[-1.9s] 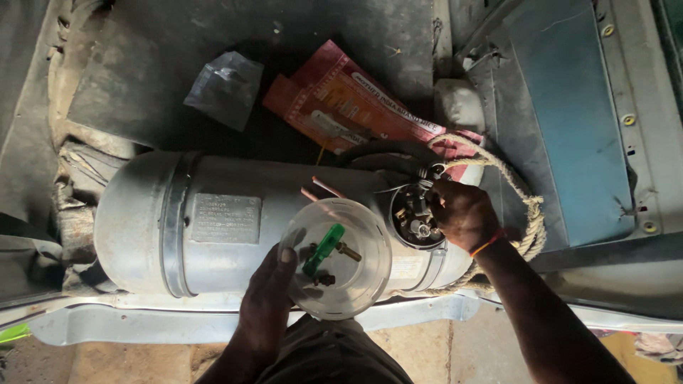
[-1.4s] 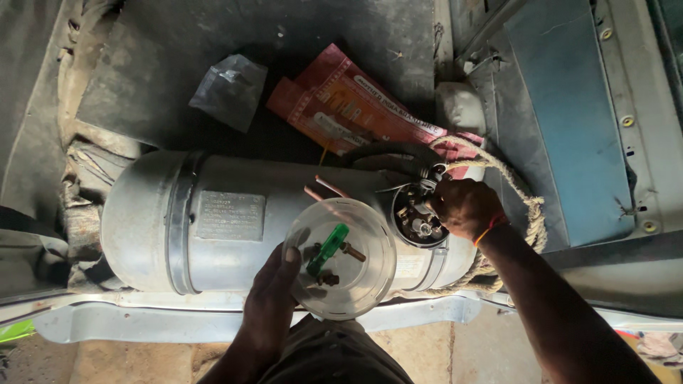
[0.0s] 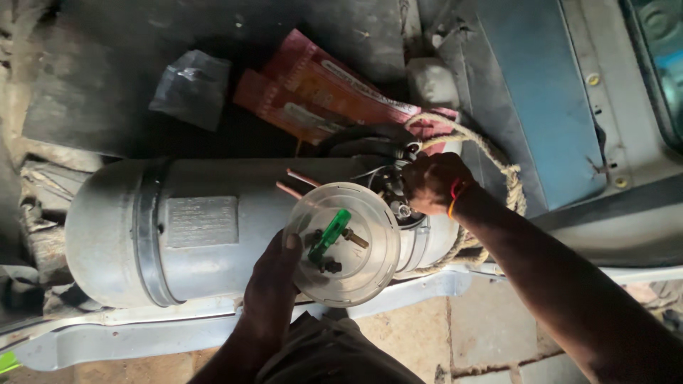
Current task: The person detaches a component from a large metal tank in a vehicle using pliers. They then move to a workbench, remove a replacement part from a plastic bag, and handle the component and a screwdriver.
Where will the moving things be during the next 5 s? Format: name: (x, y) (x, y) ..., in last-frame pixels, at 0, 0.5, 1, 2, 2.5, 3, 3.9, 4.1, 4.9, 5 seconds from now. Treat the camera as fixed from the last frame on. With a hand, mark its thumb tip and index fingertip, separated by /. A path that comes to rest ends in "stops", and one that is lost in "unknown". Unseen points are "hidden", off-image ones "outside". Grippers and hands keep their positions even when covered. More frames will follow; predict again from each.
clear round plastic container with small parts: (341, 244) (375, 243) (377, 239) (278, 220) (277, 219) (250, 220) (278, 232) (290, 220) (259, 119) (256, 128)
left hand: (289, 234)/(315, 226) (319, 230)/(335, 219) (313, 233)/(333, 220) (223, 225)/(242, 205) (225, 227)/(242, 211) (201, 229)/(222, 217) (227, 223)/(252, 212) (234, 208)/(253, 200) (215, 175)/(195, 158) (215, 174)/(196, 158)
right hand: (416, 191)/(421, 190) (410, 191)/(413, 186) (407, 186)/(410, 185) (417, 189)/(420, 187) (419, 174)/(418, 174) (416, 196)/(419, 195) (336, 224)/(340, 212) (321, 213)/(321, 188) (277, 121)/(280, 117) (273, 133)/(276, 129)

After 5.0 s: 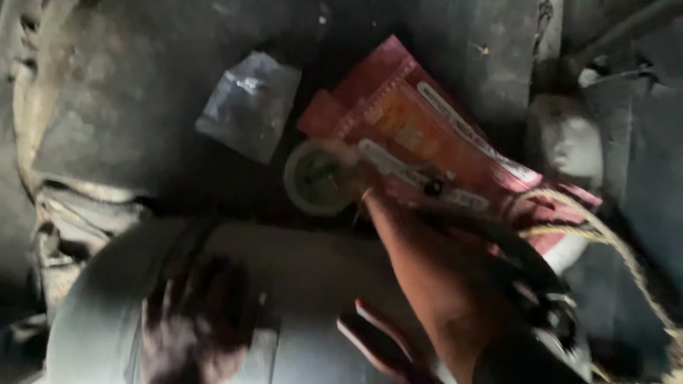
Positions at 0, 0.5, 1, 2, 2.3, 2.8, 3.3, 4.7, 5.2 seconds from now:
yellow screwdriver and small spanner: (357, 212) (357, 212) (357, 212) (357, 212) (357, 212) (447, 118) outside outside (565, 351)
left hand: (254, 299)/(232, 264) (258, 290)/(238, 263) (251, 300)/(230, 267) (254, 297)/(235, 267) (256, 298)/(232, 268) (244, 297)/(225, 270) (238, 284)/(222, 255) outside/(390, 383) (534, 341)/(505, 328)
right hand: (338, 173)/(341, 166) (360, 173)/(364, 170) (397, 161)/(403, 164) (391, 172)/(394, 165) (365, 180)/(364, 172) (434, 83)/(429, 87) (423, 328)/(408, 352) outside/(550, 380) outside

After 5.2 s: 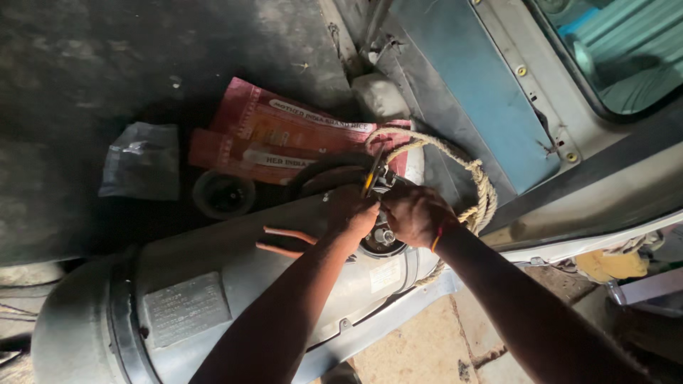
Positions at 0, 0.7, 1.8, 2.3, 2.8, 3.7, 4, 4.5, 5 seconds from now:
orange-handled pliers: (301, 245) (301, 245) (301, 245) (301, 245) (301, 245) (438, 303) (452, 304) (433, 207) (423, 202)
yellow screwdriver and small spanner: (370, 178) (365, 182) (367, 181) (307, 234) (293, 265) (375, 189) (373, 182) stops
left hand: (381, 199)/(368, 204) (379, 209)/(374, 211) (379, 205)/(376, 203) (302, 257)/(292, 233) (283, 271)/(279, 264) (384, 204)/(377, 219) (390, 199)/(381, 206) (391, 200)/(382, 208) (393, 201)/(376, 208)
right hand: (393, 210)/(393, 209) (384, 214)/(392, 212) (380, 204)/(394, 212) (343, 346)/(347, 340) (320, 337)/(322, 332) (433, 350)/(433, 303) (460, 350)/(460, 330) (457, 218)/(433, 199) (447, 214)/(439, 188)

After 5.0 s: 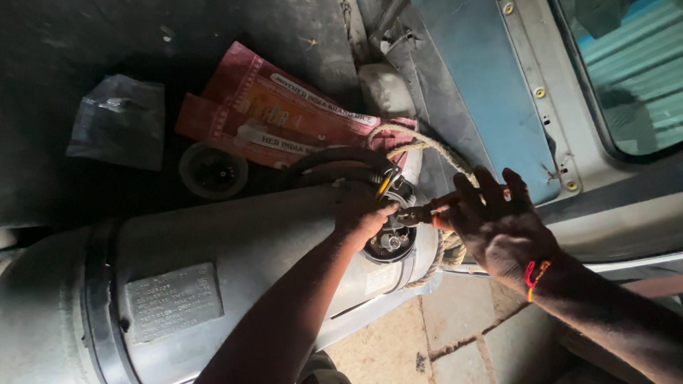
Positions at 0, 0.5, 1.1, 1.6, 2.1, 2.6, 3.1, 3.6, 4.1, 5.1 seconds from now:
orange-handled pliers: (435, 213) (420, 215) (422, 213) (424, 219) (424, 214) (418, 217) (418, 214) (417, 214) (417, 216) (474, 383)
left hand: (401, 207)/(381, 210) (399, 209)/(381, 205) (398, 206)/(381, 204) (400, 204)/(382, 206) (399, 208)/(386, 205) (395, 210)/(394, 207) (397, 207)/(379, 207) stops
right hand: (464, 232)/(458, 204) (475, 236)/(471, 178) (438, 230)/(444, 210) (450, 229)/(448, 218) (450, 224)/(449, 194) (441, 225)/(435, 191) (444, 226)/(439, 203) (432, 223)/(440, 208) (441, 225)/(437, 223) (447, 370)/(442, 354)

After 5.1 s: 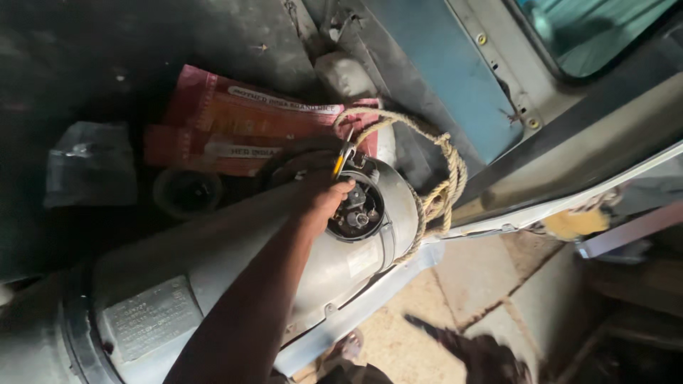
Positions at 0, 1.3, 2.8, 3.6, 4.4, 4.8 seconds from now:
orange-handled pliers: (445, 337) (411, 286) (251, 224) stops
yellow screwdriver and small spanner: (339, 164) (347, 248) (237, 183) (238, 187) stops
thin wire with white connector: hidden hidden (388, 163) (370, 166) (388, 226) (356, 160)
left hand: (353, 183)/(351, 189) (358, 266)/(363, 275) (263, 214)/(248, 221) stops
right hand: (444, 334)/(438, 321) (407, 332)/(407, 293) (410, 119)/(401, 125) (382, 174)/(382, 167) (398, 255)/(391, 248) (407, 174)/(403, 155)

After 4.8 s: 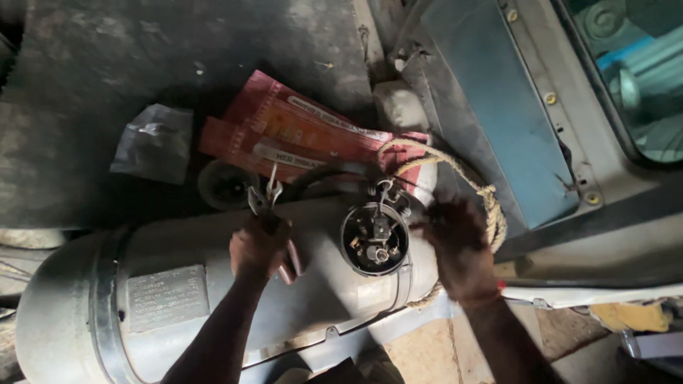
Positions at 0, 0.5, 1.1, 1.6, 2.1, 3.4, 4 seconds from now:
orange-handled pliers: (272, 233) (273, 230) (274, 231) (274, 230) (274, 229) (297, 242) (353, 241)
yellow screwdriver and small spanner: (272, 192) (272, 189) (273, 190) (273, 187) (274, 188) (299, 192) (356, 195)
thin wire with white connector: (386, 194) (369, 193) (366, 191) (357, 193) (354, 196) (372, 191) (372, 206)
left hand: (288, 222)/(272, 225) (284, 220)/(271, 224) (285, 222)/(274, 226) (288, 222)/(273, 224) (287, 221)/(275, 230) (317, 222)/(309, 219) (386, 232)/(355, 220)
right hand: (435, 221)/(436, 200) (383, 198)/(381, 181) (375, 200)/(376, 188) (365, 201)/(361, 192) (360, 203)/(354, 194) (387, 201)/(384, 195) (374, 203)/(374, 195)

